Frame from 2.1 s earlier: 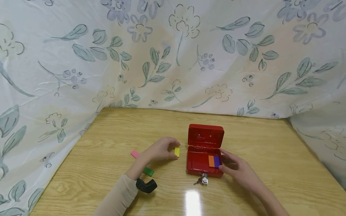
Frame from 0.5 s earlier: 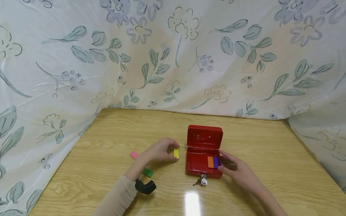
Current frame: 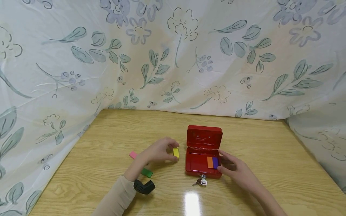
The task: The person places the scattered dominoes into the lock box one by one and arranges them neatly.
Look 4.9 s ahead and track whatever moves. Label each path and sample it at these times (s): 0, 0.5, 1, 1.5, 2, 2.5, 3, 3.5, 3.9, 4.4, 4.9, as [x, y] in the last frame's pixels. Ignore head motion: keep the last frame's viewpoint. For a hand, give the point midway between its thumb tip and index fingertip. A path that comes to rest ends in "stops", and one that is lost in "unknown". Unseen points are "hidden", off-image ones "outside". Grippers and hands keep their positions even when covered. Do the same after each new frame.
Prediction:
yellow domino: [176, 152] [176, 151] [179, 152] [181, 151] [183, 153] [184, 155] [186, 156] [190, 158] [193, 160] [197, 159] [203, 159]
left hand: [180, 155] [180, 153] [183, 154] [184, 153] [186, 155] [187, 156] [189, 158] [194, 160] [196, 162] [201, 161] [206, 161]

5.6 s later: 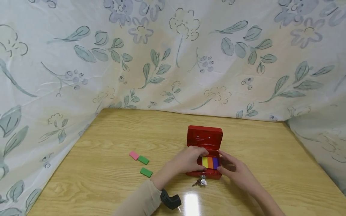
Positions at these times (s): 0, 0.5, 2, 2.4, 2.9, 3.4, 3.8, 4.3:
left hand: [208, 163] [208, 164] [208, 164] [208, 165] [206, 162] [185, 160] [170, 160] [151, 165]

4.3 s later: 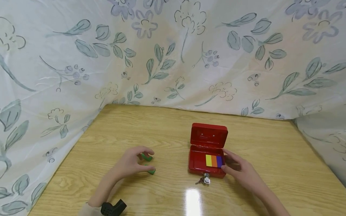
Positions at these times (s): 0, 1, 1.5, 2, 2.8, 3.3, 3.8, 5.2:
green domino: [152, 172] [152, 165] [154, 167] [155, 168] [155, 165] [154, 162] [154, 161] [156, 160]
left hand: [155, 162] [157, 165] [157, 168] [157, 169] [156, 165] [156, 163] stops

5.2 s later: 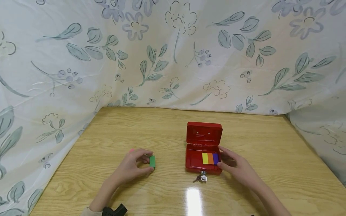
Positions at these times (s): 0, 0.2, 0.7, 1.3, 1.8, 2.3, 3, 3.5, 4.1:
green domino: [152, 161] [152, 162] [153, 162] [155, 162] [164, 160] [174, 155] [191, 154] [193, 153] [194, 154]
left hand: [154, 164] [154, 164] [154, 164] [157, 164] [165, 162] [175, 157] [193, 156] [196, 155] [196, 156]

